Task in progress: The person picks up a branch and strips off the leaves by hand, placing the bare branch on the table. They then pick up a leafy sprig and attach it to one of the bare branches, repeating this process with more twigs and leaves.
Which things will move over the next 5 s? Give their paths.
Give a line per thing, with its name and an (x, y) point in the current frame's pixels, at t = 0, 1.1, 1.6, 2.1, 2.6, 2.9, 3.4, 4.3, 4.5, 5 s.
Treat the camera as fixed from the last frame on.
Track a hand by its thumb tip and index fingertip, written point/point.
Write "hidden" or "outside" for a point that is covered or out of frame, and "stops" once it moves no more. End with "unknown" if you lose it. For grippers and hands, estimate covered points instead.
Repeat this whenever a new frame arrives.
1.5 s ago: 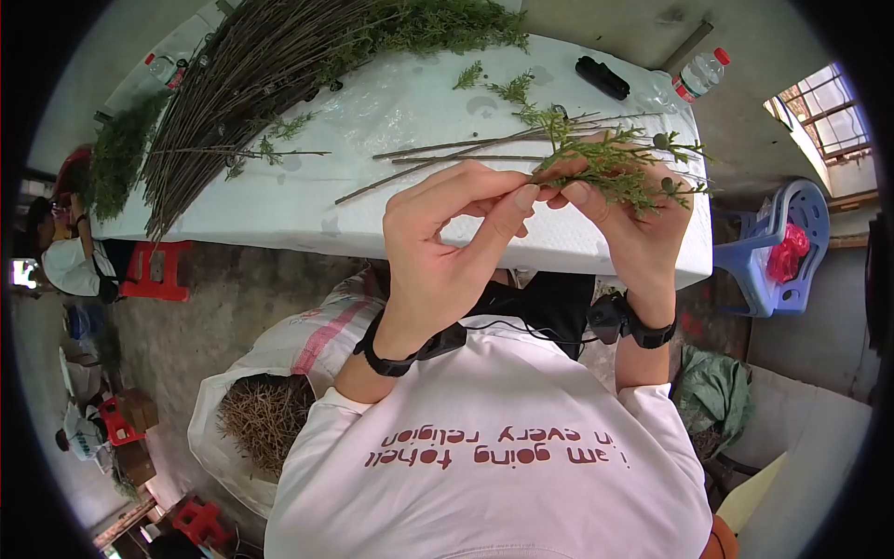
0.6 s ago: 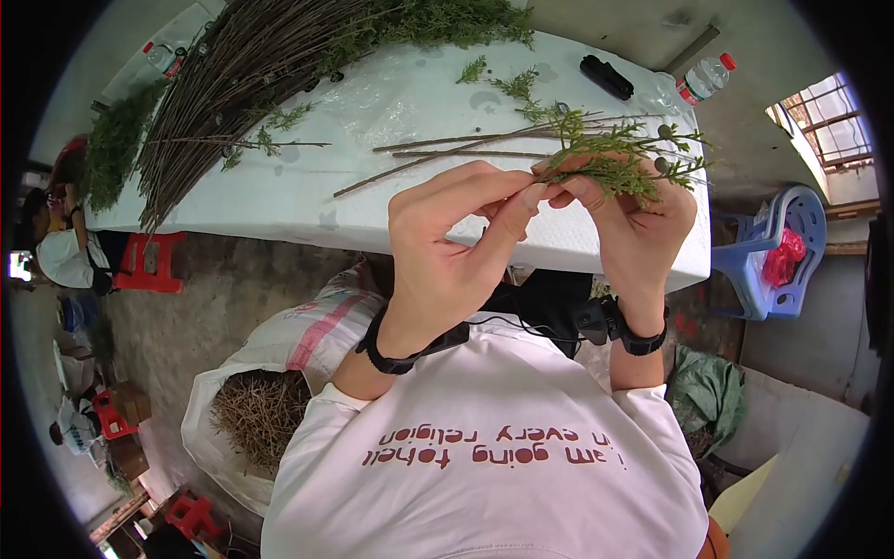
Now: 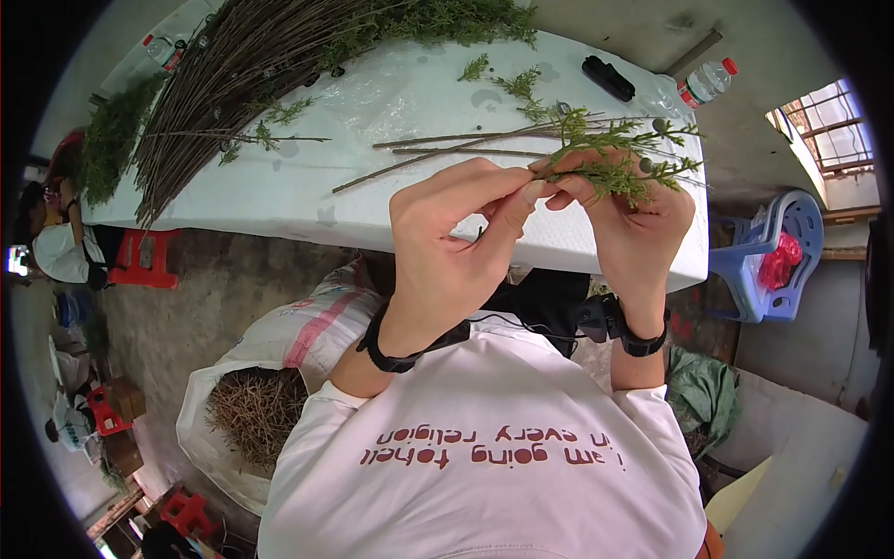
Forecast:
forked brown branch: (534, 177) (527, 177) (483, 169) (509, 168) (469, 139) (434, 117) (430, 100) (521, 90) (519, 95) (522, 103)
green leafy sprig: (620, 175) (607, 174) (553, 102) (632, 49) hidden hidden hidden hidden hidden hidden
green leafy sprig: (538, 112) (538, 112) (538, 112) (538, 112) (541, 108) (543, 106) (550, 89) (622, 76) (620, 81) (629, 87)
left hand: (529, 191)/(534, 180) (521, 187)/(526, 175) (498, 158)/(500, 144) (505, 156)/(492, 103) (479, 172)/(482, 152) (448, 139)/(455, 118) (450, 126)/(459, 120) (537, 119)/(551, 119) (537, 124)/(554, 129) (542, 132)/(556, 140)
right hand: (566, 174)/(560, 168) (550, 170)/(548, 160) (536, 188)/(543, 140) (495, 223)/(494, 210) (550, 111)/(544, 97) (533, 114)/(535, 102) (540, 90)/(542, 79) (620, 92)/(608, 72) (615, 90)/(606, 66) (619, 96)/(613, 72)

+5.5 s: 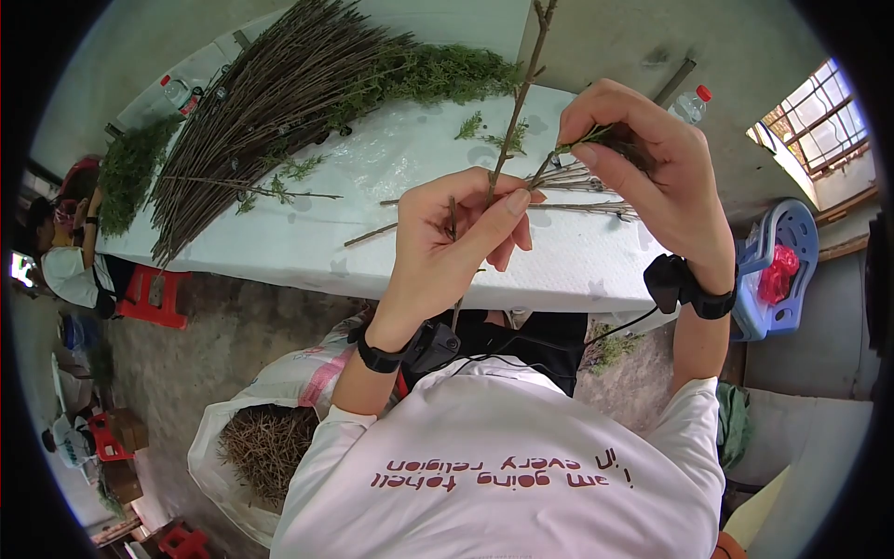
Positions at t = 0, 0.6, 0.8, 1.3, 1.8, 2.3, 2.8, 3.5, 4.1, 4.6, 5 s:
green leafy sprig: (603, 136) (607, 136) (608, 136) (607, 138) (601, 140) (607, 140) (606, 137) (595, 136) (578, 132) (566, 135) (584, 132)
left hand: (519, 197)/(536, 199) (521, 200)/(535, 202) (523, 207)/(537, 208) (520, 205)/(535, 206) (522, 212)/(536, 211) (516, 207)/(531, 206) (520, 215)/(532, 211) (518, 218)/(529, 211) (514, 210)/(527, 200) unknown
right hand: (590, 155)/(580, 137) (591, 153)/(582, 140) (592, 155)/(584, 141) (593, 159)/(585, 145) (586, 160)/(575, 147) (606, 151)/(592, 140) (602, 149)/(585, 141) (599, 146)/(583, 134) (587, 141)/(572, 129) (577, 140)/(561, 131) (583, 148)/(572, 134)

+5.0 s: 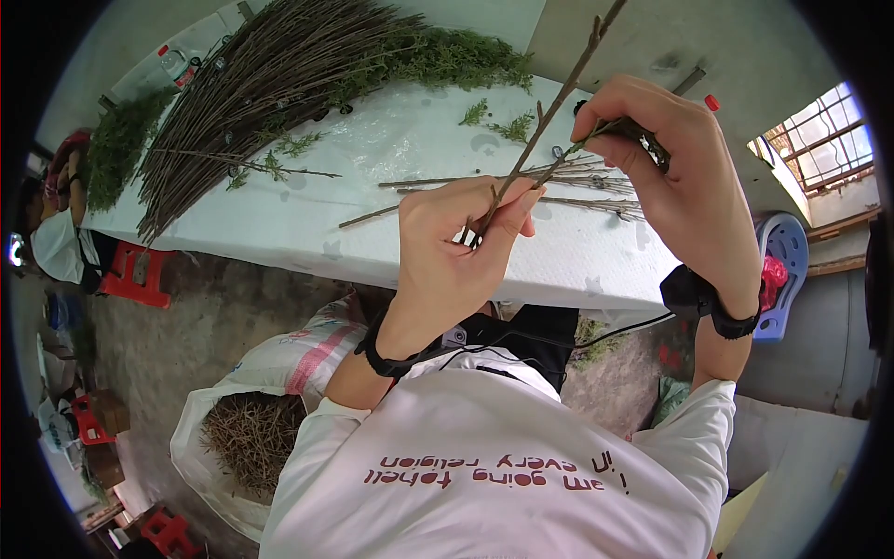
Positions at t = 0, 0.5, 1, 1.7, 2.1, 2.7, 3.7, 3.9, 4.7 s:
green leafy sprig: (617, 129) (620, 129) (606, 125) (612, 119) (621, 124) (627, 120) (609, 134) (598, 138) (625, 170)
right hand: (612, 144)/(604, 129) (616, 140)/(607, 121) (604, 133)/(593, 118) (606, 131)/(593, 120) (603, 142)/(595, 132) (618, 138)/(602, 128) (606, 141)/(582, 130) (603, 139)/(577, 132) (599, 192)/(605, 161)

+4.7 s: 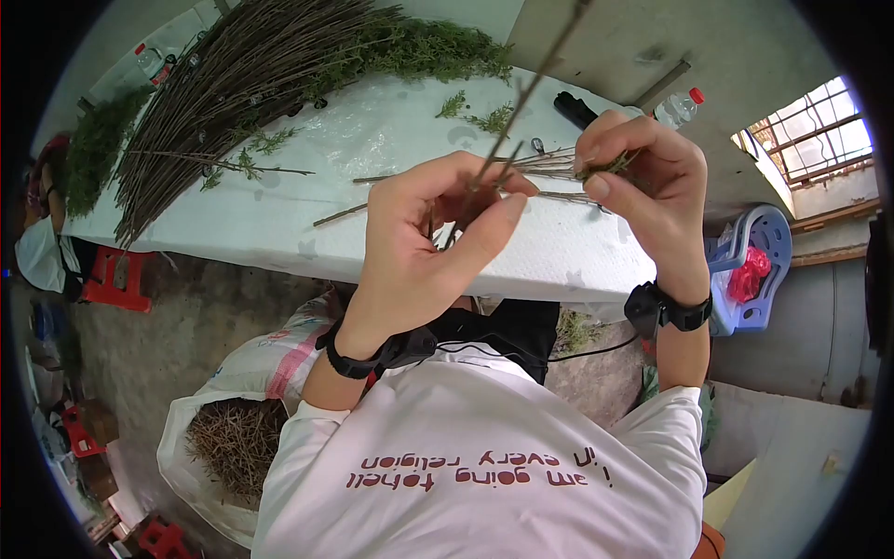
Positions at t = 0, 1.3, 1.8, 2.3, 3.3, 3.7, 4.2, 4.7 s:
forked brown branch: (487, 161) (498, 183) (526, 196) (543, 196) (509, 183) (509, 179) (412, 156) (414, 143)
green leafy sprig: (612, 165) (575, 201) (619, 192) (627, 191) hidden hidden (455, 62) (462, 59)
green leafy sprig: (490, 120) (490, 120) (490, 120) (490, 120) (490, 120) (490, 120) (490, 120) (513, 111)
left hand: (519, 207)/(526, 194) (522, 219)/(515, 186) (521, 235)/(534, 216) (520, 243)/(529, 222) (511, 229)/(524, 216) (507, 223)/(520, 212) (436, 174)/(451, 160) (441, 176)/(455, 171)
right hand: (583, 188)/(591, 155) (558, 217)/(564, 187) (588, 204)/(602, 172) (595, 200)/(604, 167) (598, 208)/(599, 171) (576, 177)/(566, 154) (514, 122)/(519, 112) (510, 120)/(507, 111)

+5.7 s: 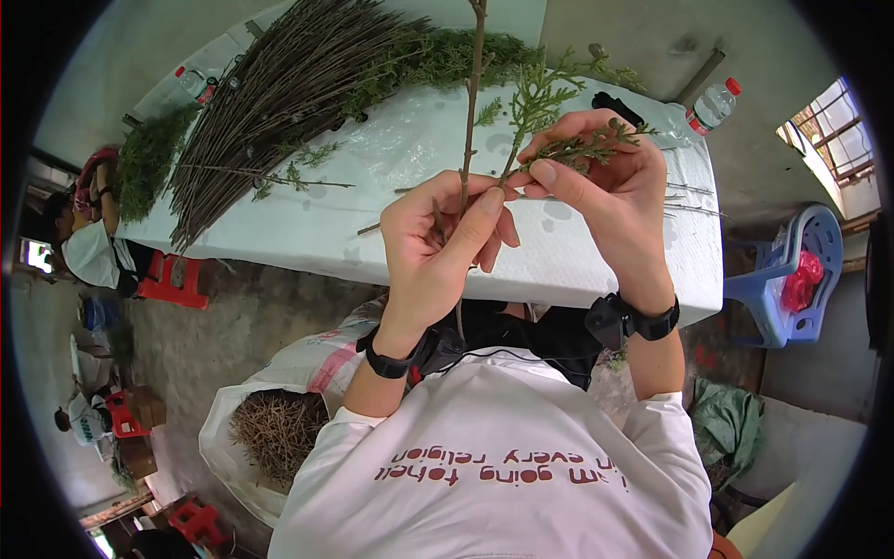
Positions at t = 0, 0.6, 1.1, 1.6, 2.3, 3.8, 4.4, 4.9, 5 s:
green leafy sprig: (539, 98) (540, 101) (554, 103) (553, 103) (547, 99) (565, 110) stops
green leafy sprig: (587, 147) (568, 162) (561, 167) (560, 168) (560, 169) hidden (552, 190) stops
right hand: (544, 166)/(553, 129) (535, 174)/(543, 144) (540, 169)/(548, 151) unknown

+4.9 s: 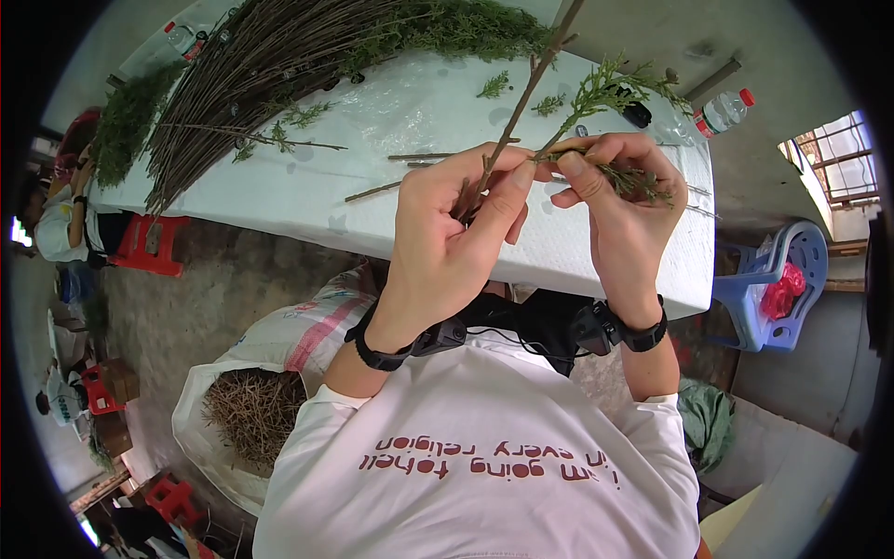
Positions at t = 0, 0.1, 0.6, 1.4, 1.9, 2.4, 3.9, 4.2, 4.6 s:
forked brown branch: (499, 148) (498, 148) (495, 148) (502, 154) (504, 154) (486, 132) (553, 174) (543, 171) (539, 167)
green leafy sprig: (609, 89) (608, 89) (604, 88) (611, 98) (610, 99) (605, 65) (530, 43) stops
green leafy sprig: (624, 180) (624, 180) (621, 179) (628, 179) (624, 176) (599, 124) (604, 150) (600, 145) (604, 142)
left hand: (525, 174)/(539, 178) (525, 173)/(539, 178) (517, 172)/(534, 179) (524, 177)/(539, 180) (521, 177)/(536, 181) (520, 155)/(536, 156) (537, 159)/(537, 147) (536, 161)/(536, 152) (529, 163)/(529, 153)
right hand: (569, 156)/(587, 153) (569, 157)/(586, 152) (564, 157)/(582, 150) (566, 161)/(583, 153) (566, 161)/(577, 152) (586, 119)/(591, 96) (585, 151)/(578, 134) (587, 146)/(576, 132) (577, 139)/(565, 129)

